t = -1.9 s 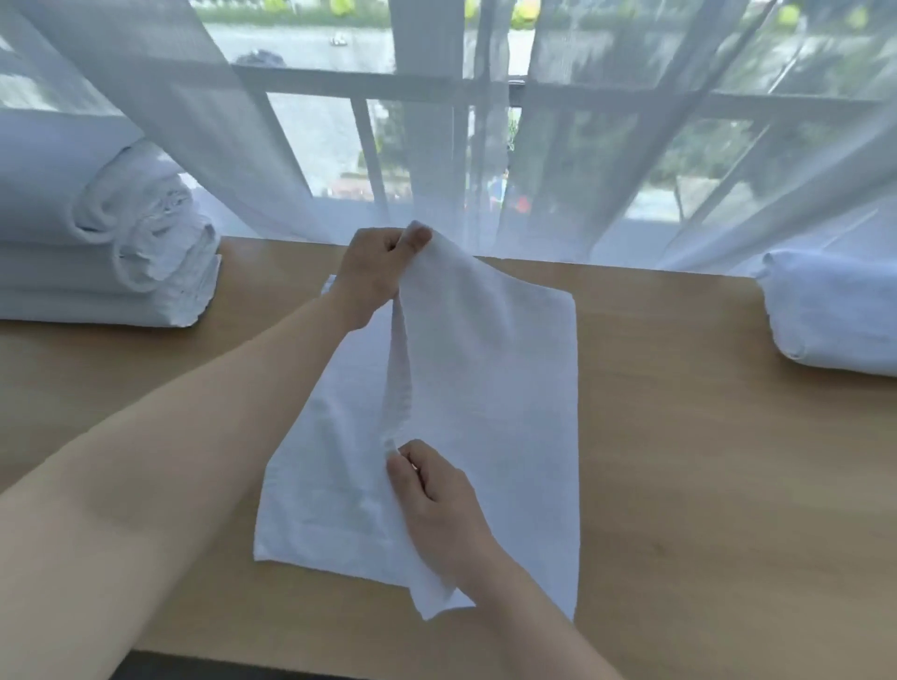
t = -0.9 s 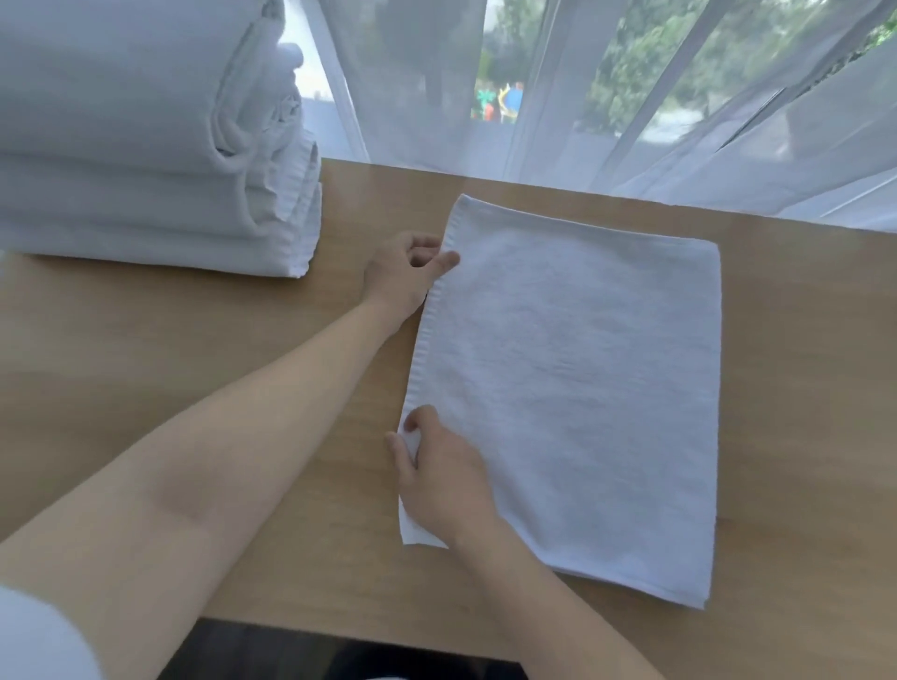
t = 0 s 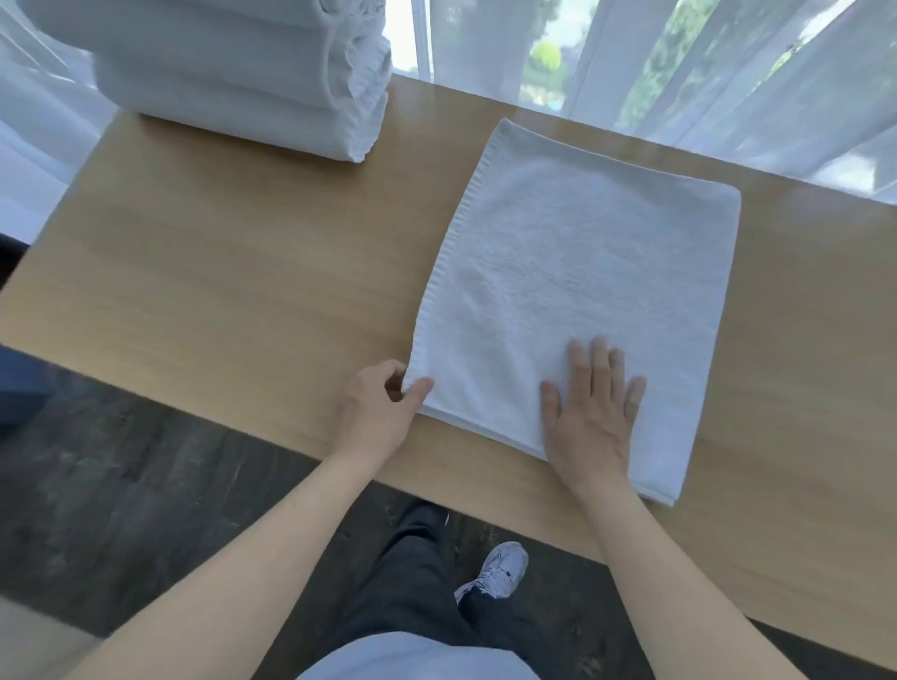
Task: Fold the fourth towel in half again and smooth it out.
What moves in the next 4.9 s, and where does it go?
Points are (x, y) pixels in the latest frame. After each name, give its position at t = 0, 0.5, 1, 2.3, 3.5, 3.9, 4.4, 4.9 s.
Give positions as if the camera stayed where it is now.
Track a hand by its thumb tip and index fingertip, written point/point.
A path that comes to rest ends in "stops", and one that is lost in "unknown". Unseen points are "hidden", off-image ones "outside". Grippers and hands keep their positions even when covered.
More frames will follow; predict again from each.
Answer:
white terry towel: (577, 301) (567, 305) (568, 300) (560, 301) (570, 339) (569, 325) (557, 316) (566, 320)
left hand: (429, 376)/(409, 398) (409, 392)/(390, 388) (561, 316)/(575, 278) (522, 354)/(531, 304) (563, 365)/(547, 315) (560, 349)/(553, 295) (555, 345)/(551, 292) (550, 346)/(553, 296)
right hand: (552, 381)/(578, 343) (565, 400)/(593, 352) (583, 377)/(610, 337) (583, 383)/(609, 340) (576, 379)/(582, 340) (664, 312)/(699, 272) (686, 261)/(723, 229) (573, 388)/(605, 346)

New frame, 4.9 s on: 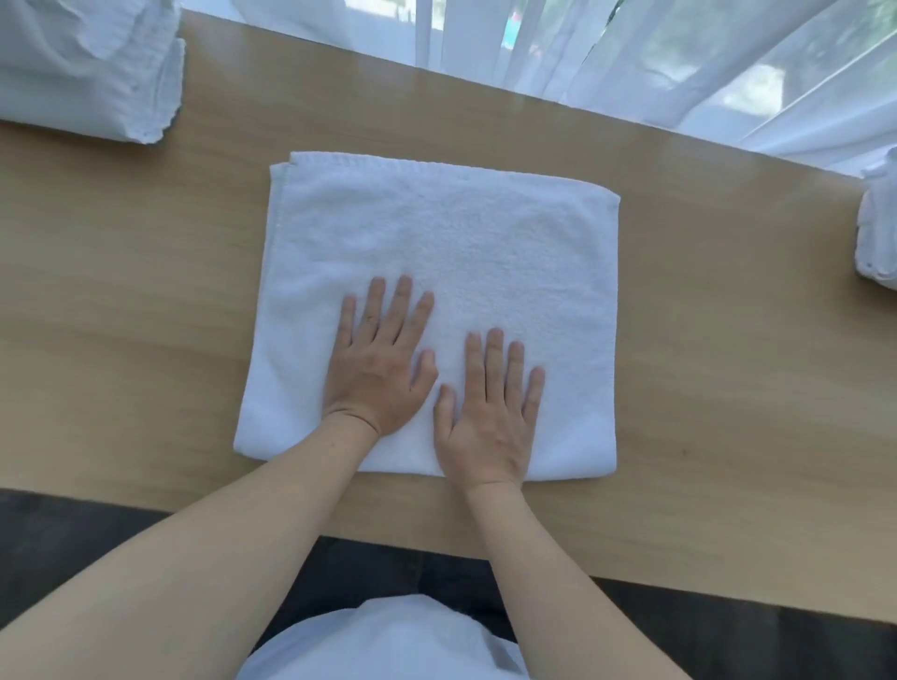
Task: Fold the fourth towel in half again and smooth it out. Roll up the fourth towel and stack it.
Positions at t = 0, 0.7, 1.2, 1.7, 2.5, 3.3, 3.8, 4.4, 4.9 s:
white terry towel: (437, 315) (449, 315) (449, 315) (438, 332) (429, 347) (433, 285) (437, 244) stops
left hand: (422, 347)/(420, 290) (363, 207)/(354, 153) (379, 363)/(383, 307) (276, 459)/(295, 430) (244, 454)/(241, 468) (241, 196)/(262, 232) (257, 160)/(270, 195) (446, 247)/(445, 204) (294, 230)/(233, 195)
right hand: (451, 389)/(482, 339) (452, 390)/(488, 336) (453, 392)/(486, 338) (458, 419)/(477, 362) (502, 472)/(494, 439) (599, 282)/(611, 298) (564, 165)/(581, 185) (456, 242)/(462, 198) (572, 234)/(616, 220)

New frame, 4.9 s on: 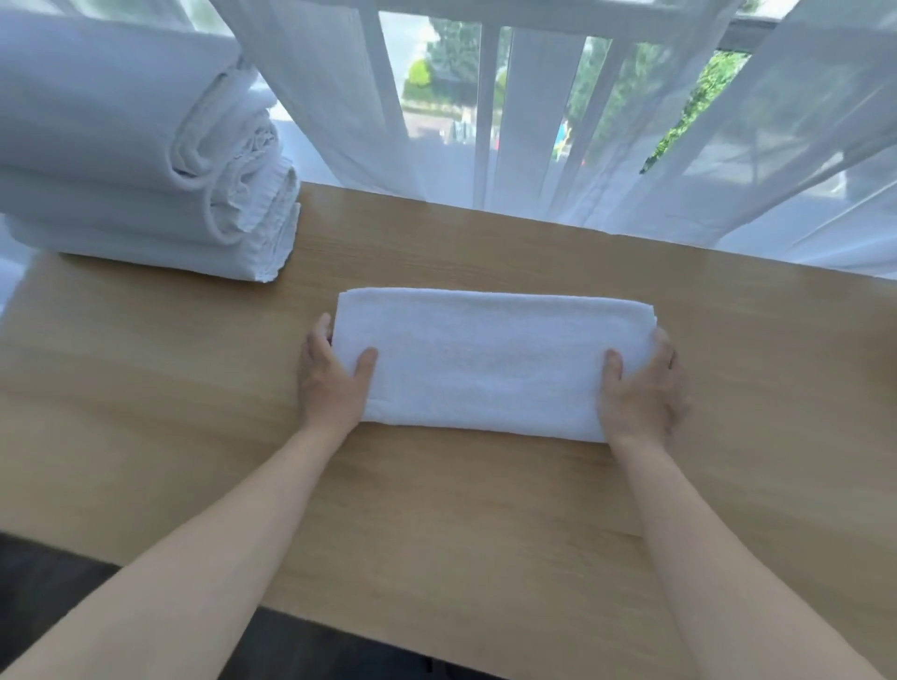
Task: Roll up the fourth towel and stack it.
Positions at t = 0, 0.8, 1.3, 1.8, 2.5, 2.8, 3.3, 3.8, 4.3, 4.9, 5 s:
white terry towel: (493, 363) (295, 270) outside outside outside outside outside outside outside stops
left hand: (370, 348)/(325, 320) (131, 184)/(121, 179) outside outside outside outside outside outside (220, 317)/(283, 251) (882, 633)/(834, 530) outside/(862, 508)
right hand: (616, 350)/(658, 335) (532, 212)/(527, 261) outside (183, 46)/(206, 98) (165, 8)/(214, 28) (21, 33)/(84, 12) outside/(57, 11) (123, 51)/(192, 36) (339, 325)/(409, 269) outside outside

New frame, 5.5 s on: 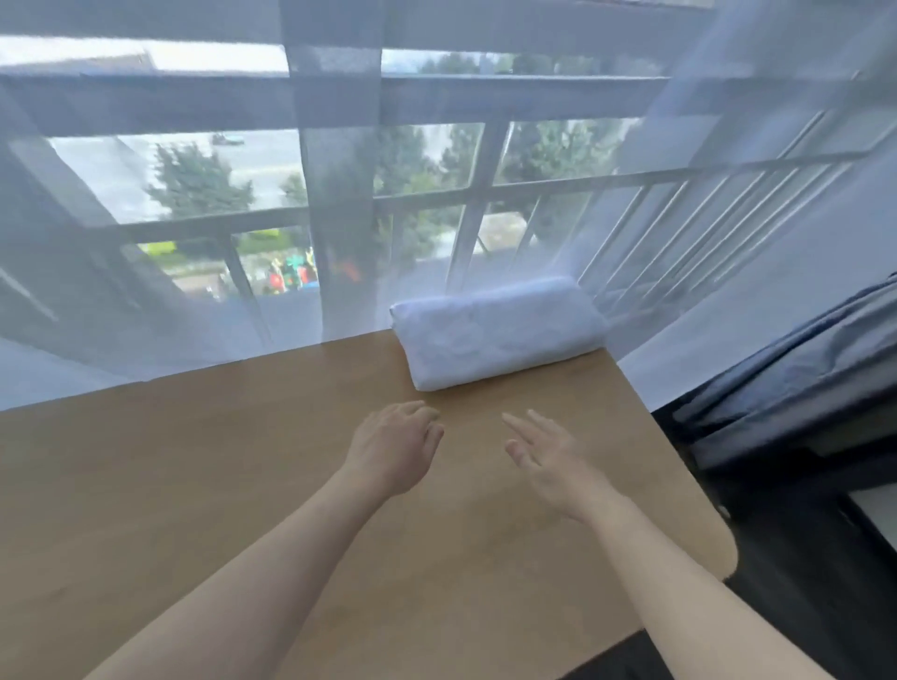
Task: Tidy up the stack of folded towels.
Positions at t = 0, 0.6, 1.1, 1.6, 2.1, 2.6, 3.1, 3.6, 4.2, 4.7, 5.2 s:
plain white folded towel: (500, 331) (504, 326) (501, 316) (465, 313) (78, 542) outside hidden hidden outside outside outside
left hand: (439, 418)/(437, 410) (512, 370)/(496, 321) (476, 367)/(483, 335) (374, 352)/(397, 320) outside unknown
right hand: (509, 440)/(504, 413) (548, 355)/(547, 304) (553, 331)/(542, 309) (553, 302)/(524, 283) (255, 436)/(207, 412) outside unknown

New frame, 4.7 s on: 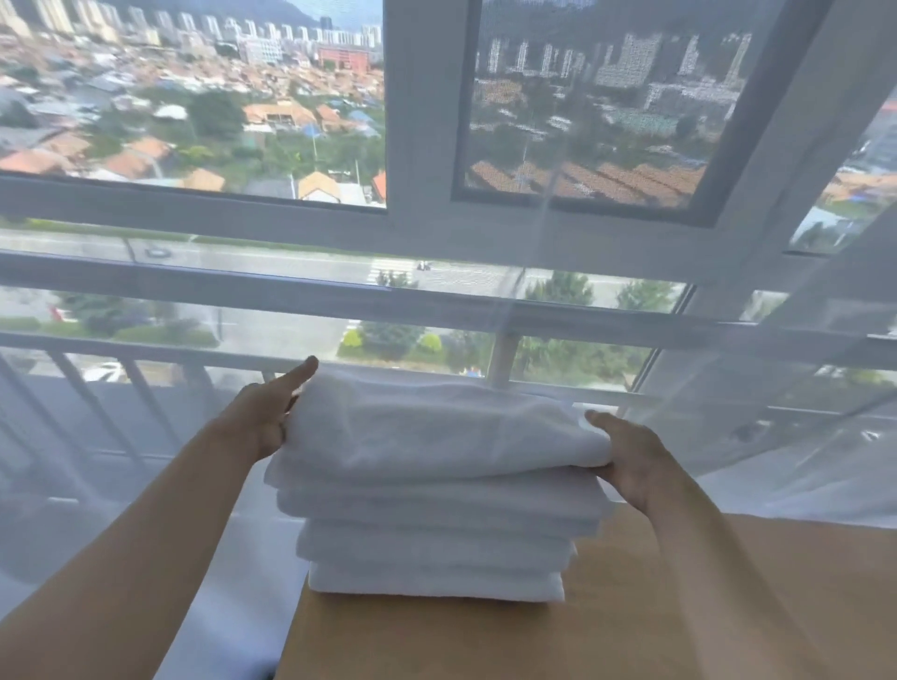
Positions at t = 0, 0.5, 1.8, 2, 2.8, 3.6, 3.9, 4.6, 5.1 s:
plain white folded towel: (442, 425) (443, 422) (427, 447) (422, 450) (439, 472) (436, 465) stops
left hand: (322, 361)/(315, 384) (344, 373)/(330, 329) (399, 416)/(395, 397) (339, 406)/(336, 386) (441, 429)/(420, 409) outside outside outside outside
right hand: (575, 419)/(574, 428) (543, 415)/(542, 418) (452, 426)/(460, 404) (513, 419)/(523, 403) (567, 457)/(575, 440) outside outside outside outside

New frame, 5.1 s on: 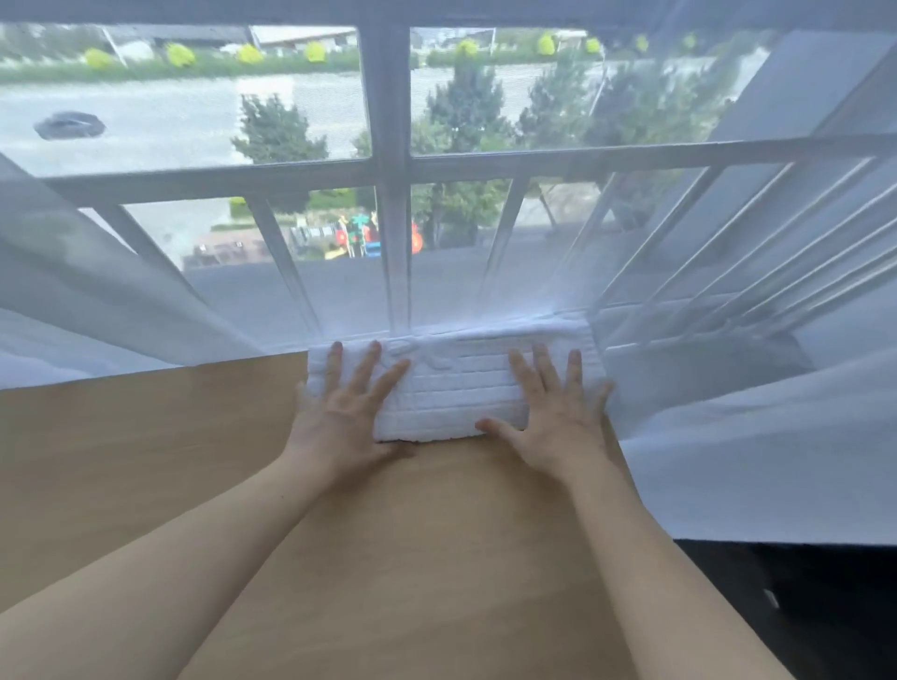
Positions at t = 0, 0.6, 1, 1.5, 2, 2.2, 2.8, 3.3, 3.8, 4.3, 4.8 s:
white grid-textured towel: (451, 381) (440, 373) (290, 398) outside hidden hidden outside outside outside outside outside
left hand: (419, 446)/(403, 356) (351, 399)/(365, 368) (51, 495)/(95, 450) unknown
right hand: (480, 413)/(520, 346) (537, 404)/(499, 354) (363, 434)/(308, 383) outside unknown

